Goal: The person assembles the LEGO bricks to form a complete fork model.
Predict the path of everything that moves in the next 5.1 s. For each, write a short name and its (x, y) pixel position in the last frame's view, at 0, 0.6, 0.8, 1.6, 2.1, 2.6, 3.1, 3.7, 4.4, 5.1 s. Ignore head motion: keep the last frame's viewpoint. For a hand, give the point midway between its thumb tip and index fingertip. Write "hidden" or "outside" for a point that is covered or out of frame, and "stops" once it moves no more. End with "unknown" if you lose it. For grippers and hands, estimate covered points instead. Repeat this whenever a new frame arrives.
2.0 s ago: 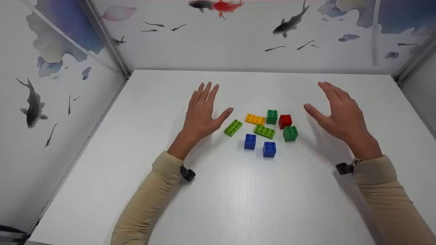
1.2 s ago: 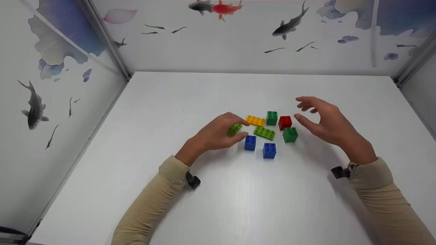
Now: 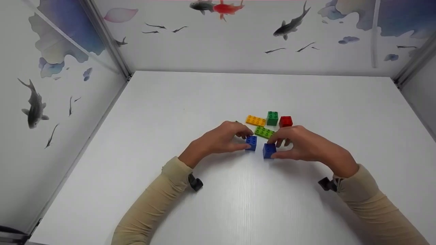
blue square brick: (251, 143) (252, 143) (253, 144) (255, 146) (259, 149) stops
blue square brick: (270, 151) (269, 150) (269, 148) (266, 140) (263, 140) stops
left hand: (254, 143) (255, 143) (255, 144) (259, 146) (259, 149) stops
right hand: (272, 152) (272, 151) (273, 148) (272, 142) (270, 142) stops

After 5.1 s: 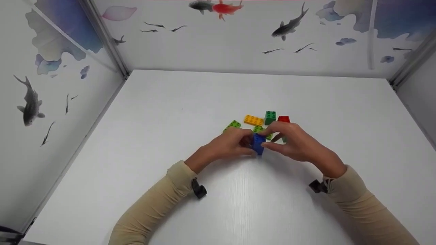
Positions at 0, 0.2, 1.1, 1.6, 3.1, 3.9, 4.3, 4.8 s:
blue square brick: (258, 149) (259, 149) (259, 149) (259, 148) (223, 118) stops
blue square brick: (260, 141) (259, 141) (259, 140) (260, 140) (223, 110) stops
lime green flat plate: (233, 126) (233, 126) (233, 126) (233, 126) (233, 126) (233, 126) (232, 128) (238, 133)
lime green flat plate: (260, 131) (260, 131) (260, 131) (260, 131) (260, 131) (263, 136) (263, 140) (266, 146)
left hand: (258, 149) (259, 149) (257, 150) (259, 148) (225, 118) (228, 135) (232, 134) (237, 135)

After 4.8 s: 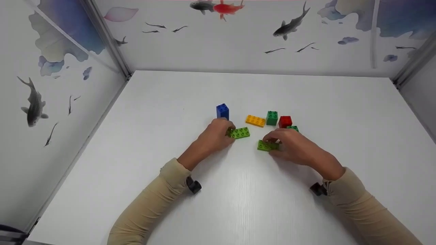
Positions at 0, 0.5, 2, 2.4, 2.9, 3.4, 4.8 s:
lime green flat plate: (239, 133) (247, 145) (250, 147) stops
green square brick: (293, 129) (293, 129) (293, 129) (293, 129) (293, 129) (291, 133) (282, 138)
left hand: (238, 135) (245, 146) stops
right hand: (270, 150) (272, 152) (271, 151) (271, 151) (283, 134) (292, 131) (284, 139)

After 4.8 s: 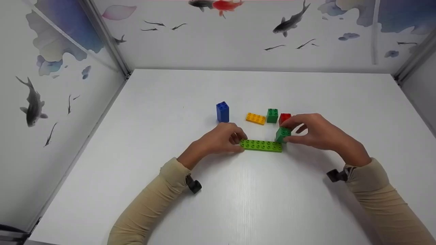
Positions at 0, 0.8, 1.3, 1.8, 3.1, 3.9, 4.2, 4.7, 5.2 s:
right hand: (285, 137) (283, 143) (281, 143) (280, 144) (280, 147) (278, 139) (288, 129) (290, 124) (289, 129)

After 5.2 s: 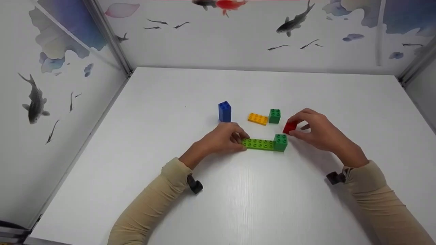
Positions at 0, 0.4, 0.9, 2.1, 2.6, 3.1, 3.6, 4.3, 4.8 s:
red square brick: (290, 127) (287, 128) (281, 122) (267, 137) (266, 140) stops
right hand: (292, 129) (290, 128) (286, 122) (271, 138) (269, 141) stops

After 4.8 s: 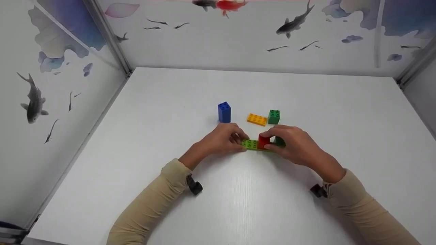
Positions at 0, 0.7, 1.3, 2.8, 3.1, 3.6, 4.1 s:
right hand: (267, 144) (268, 146) (269, 145) (277, 119) (277, 120) (279, 121) (275, 121)

